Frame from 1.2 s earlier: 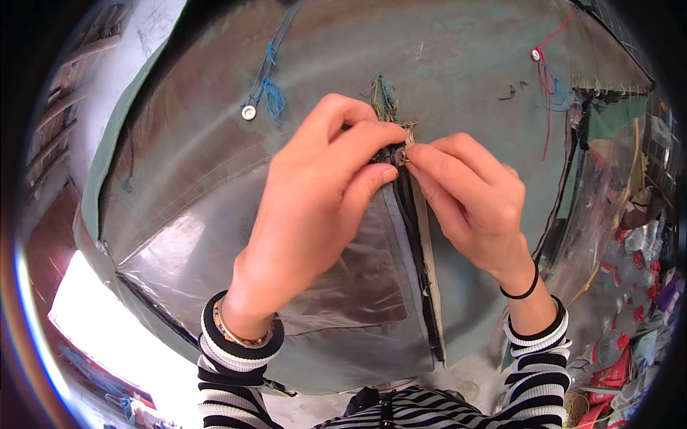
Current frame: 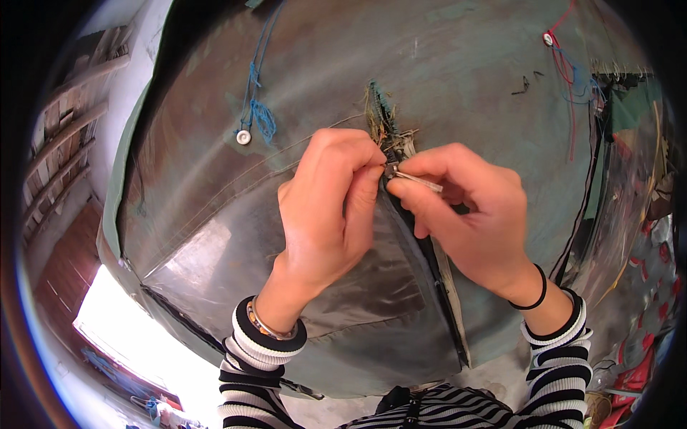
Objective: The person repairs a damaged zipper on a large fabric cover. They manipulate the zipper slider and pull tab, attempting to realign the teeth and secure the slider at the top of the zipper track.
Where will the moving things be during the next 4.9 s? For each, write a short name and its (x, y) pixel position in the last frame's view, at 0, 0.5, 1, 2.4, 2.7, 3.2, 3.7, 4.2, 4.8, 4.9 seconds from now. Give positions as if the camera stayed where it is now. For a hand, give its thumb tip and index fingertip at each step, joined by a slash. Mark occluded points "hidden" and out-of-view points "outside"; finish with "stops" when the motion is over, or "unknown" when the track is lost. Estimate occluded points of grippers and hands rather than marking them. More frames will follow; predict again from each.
metal zipper slider with pull tab: (394, 171) (386, 166) (401, 159) hidden (409, 190) (402, 167) (399, 159) (396, 151) stops
left hand: (374, 164)/(374, 157) (370, 153)/(366, 145) (380, 162)/(376, 142) (374, 144)/(369, 137) (378, 149)/(372, 143) (375, 159)/(372, 142) (388, 156)/(395, 150) (370, 153)/(382, 144) (375, 142)/(378, 135) (378, 143)/(378, 136)
right hand: (401, 186)/(406, 176) (408, 178)/(400, 162) (420, 160)/(410, 150) (417, 214)/(408, 201) (431, 198)/(423, 187) (421, 172)/(418, 164) (426, 164)/(424, 153) (408, 156)/(418, 156) (400, 159)/(408, 158) (402, 160)/(409, 158)

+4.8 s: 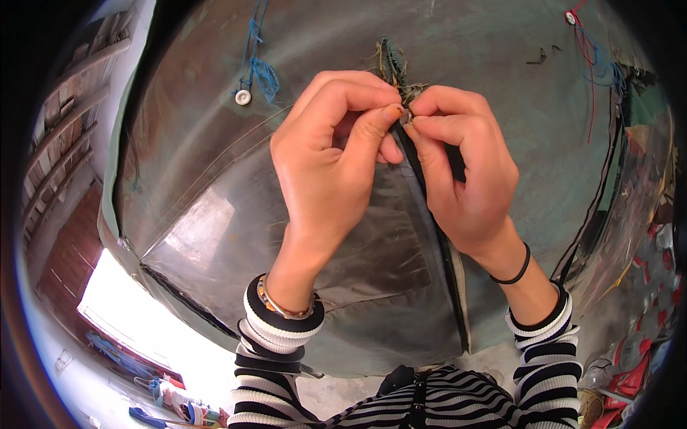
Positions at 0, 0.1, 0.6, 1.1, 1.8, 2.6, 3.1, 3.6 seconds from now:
metal zipper slider with pull tab: (406, 116) (408, 116) (406, 122) (413, 123) (426, 125) (435, 125) (431, 125) (423, 132)
left hand: (387, 106)/(391, 99) (390, 108)/(390, 100) (391, 112)/(385, 105) (386, 113)/(389, 103) (392, 109)/(392, 109) (395, 100)/(397, 102) (394, 117)/(399, 106) (381, 120)/(386, 113)
right hand: (413, 126)/(423, 124) (415, 127)/(423, 124) (416, 133)/(425, 134) (414, 132)/(433, 123) (419, 135)/(448, 126) (437, 142)/(474, 130) (431, 139)/(450, 107) (430, 146)/(424, 113)

